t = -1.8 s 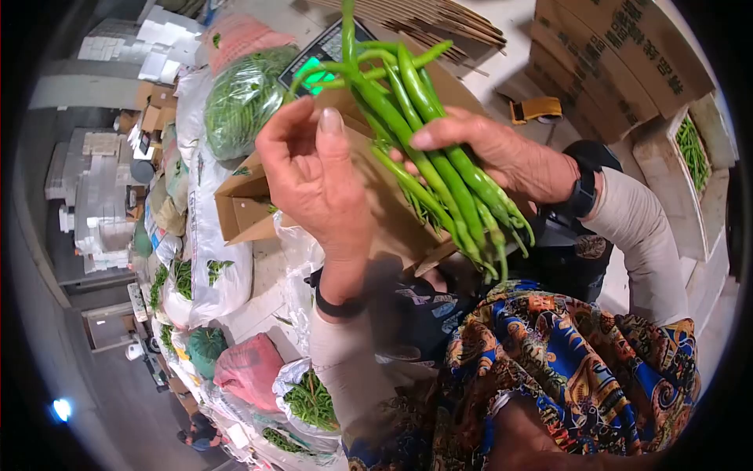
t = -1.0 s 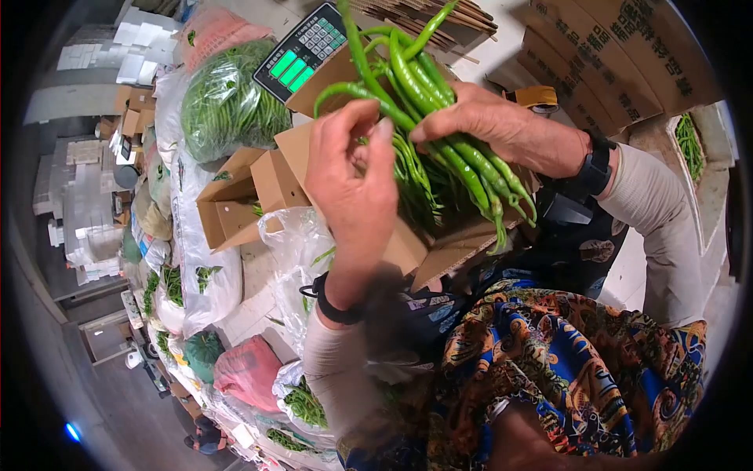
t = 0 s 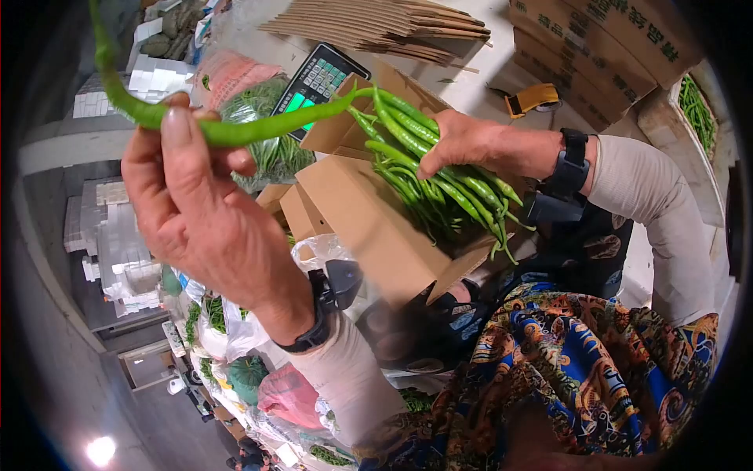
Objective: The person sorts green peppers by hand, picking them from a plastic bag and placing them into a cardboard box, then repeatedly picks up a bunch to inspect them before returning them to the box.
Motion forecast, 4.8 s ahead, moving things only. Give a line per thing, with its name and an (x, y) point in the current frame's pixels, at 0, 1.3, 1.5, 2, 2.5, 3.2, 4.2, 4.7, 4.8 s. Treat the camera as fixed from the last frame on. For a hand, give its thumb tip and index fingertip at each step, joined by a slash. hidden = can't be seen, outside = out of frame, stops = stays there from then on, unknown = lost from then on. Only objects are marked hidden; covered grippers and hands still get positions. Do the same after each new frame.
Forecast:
bunch of long green peppers: (441, 162) (486, 109) (489, 105) (489, 111) (490, 130) (455, 142) (464, 128) (436, 152) (438, 154)
long green pepper: (218, 132) (375, 182) (375, 179) (374, 186) (372, 204) hidden hidden hidden hidden
long green pepper: hidden hidden hidden hidden hidden hidden hidden (425, 169) (409, 173)
left hand: (167, 125)/(173, 105) (383, 193)/(393, 183) (383, 194)/(394, 180) (372, 202)/(386, 182) (363, 215)/(382, 187) (435, 187)/(437, 179) (405, 194)/(402, 187) (446, 182)/(448, 183) (438, 188)/(444, 188)
right hand: (423, 173)/(415, 154) (458, 86)/(442, 83) (462, 84)/(444, 78) (459, 90)/(447, 89) (453, 106)/(444, 104) (450, 131)/(439, 130) (421, 113)/(423, 111) (407, 166)/(400, 146) (406, 162)/(401, 151)

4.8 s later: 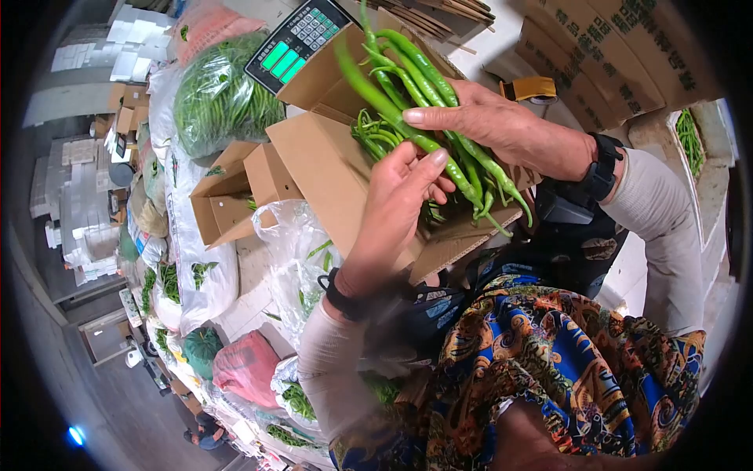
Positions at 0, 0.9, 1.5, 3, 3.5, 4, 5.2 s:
bunch of long green peppers: (449, 118) (451, 118) (464, 96) (450, 88) (465, 83) (485, 69) (473, 60)
curved green pepper: hidden (417, 125) (335, 127) hidden hidden hidden hidden
long green pepper: hidden hidden hidden (432, 113) (387, 123) (383, 148) hidden
long green pepper: hidden hidden hidden (447, 105) (456, 93) (467, 78) (388, 131)
left hand: (446, 156)/(449, 158) (385, 125)/(398, 123) (347, 133)/(357, 120) (448, 149)/(442, 144) (397, 141)/(409, 130) (381, 140)/(389, 144) (409, 149)/(400, 153)
right hand: (415, 120)/(403, 109) (430, 126)/(436, 130) (439, 82)/(423, 79) (421, 94)/(400, 75) (444, 78)/(420, 64) (454, 46)/(435, 51) (432, 39)/(437, 48)

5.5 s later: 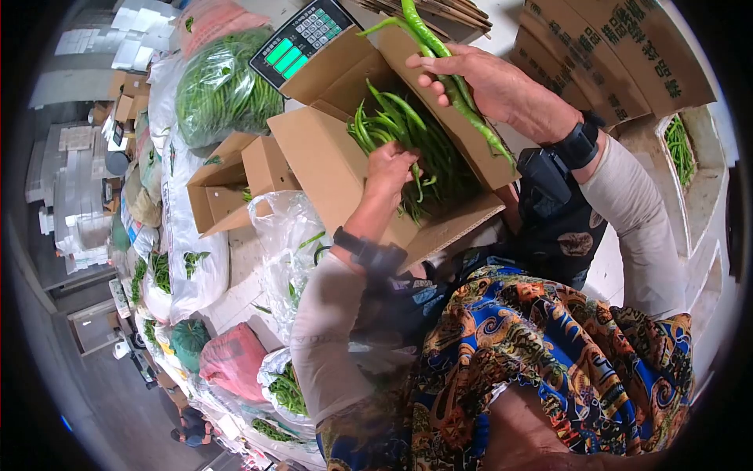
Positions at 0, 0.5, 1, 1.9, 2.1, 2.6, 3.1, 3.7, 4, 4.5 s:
bunch of long green peppers: (449, 80) (421, 82) hidden hidden hidden hidden hidden hidden hidden hidden
pale green pepper: hidden (409, 80) (375, 148) hidden hidden hidden hidden hidden hidden hidden
long green pepper: hidden hidden (422, 103) (414, 142) (403, 142) (387, 147) hidden hidden hidden hidden
left hand: (415, 153)/(414, 151) (386, 99)/(392, 99) (342, 112)/(348, 100) (378, 108)/(380, 106) (373, 110)/(376, 105) (379, 123)/(364, 111) (429, 136)/(402, 111) (406, 122)/(387, 102) (335, 113)/(338, 107) (375, 276)/(373, 266)
right hand: (423, 60)/(414, 68) (416, 98)/(404, 74) (406, 90)/(397, 100) (395, 131)/(400, 139) (393, 128)/(397, 132) (401, 96)/(400, 103) (410, 101)/(405, 111) (412, 104)/(410, 115) (408, 119)/(408, 124) (326, 205)/(337, 199)

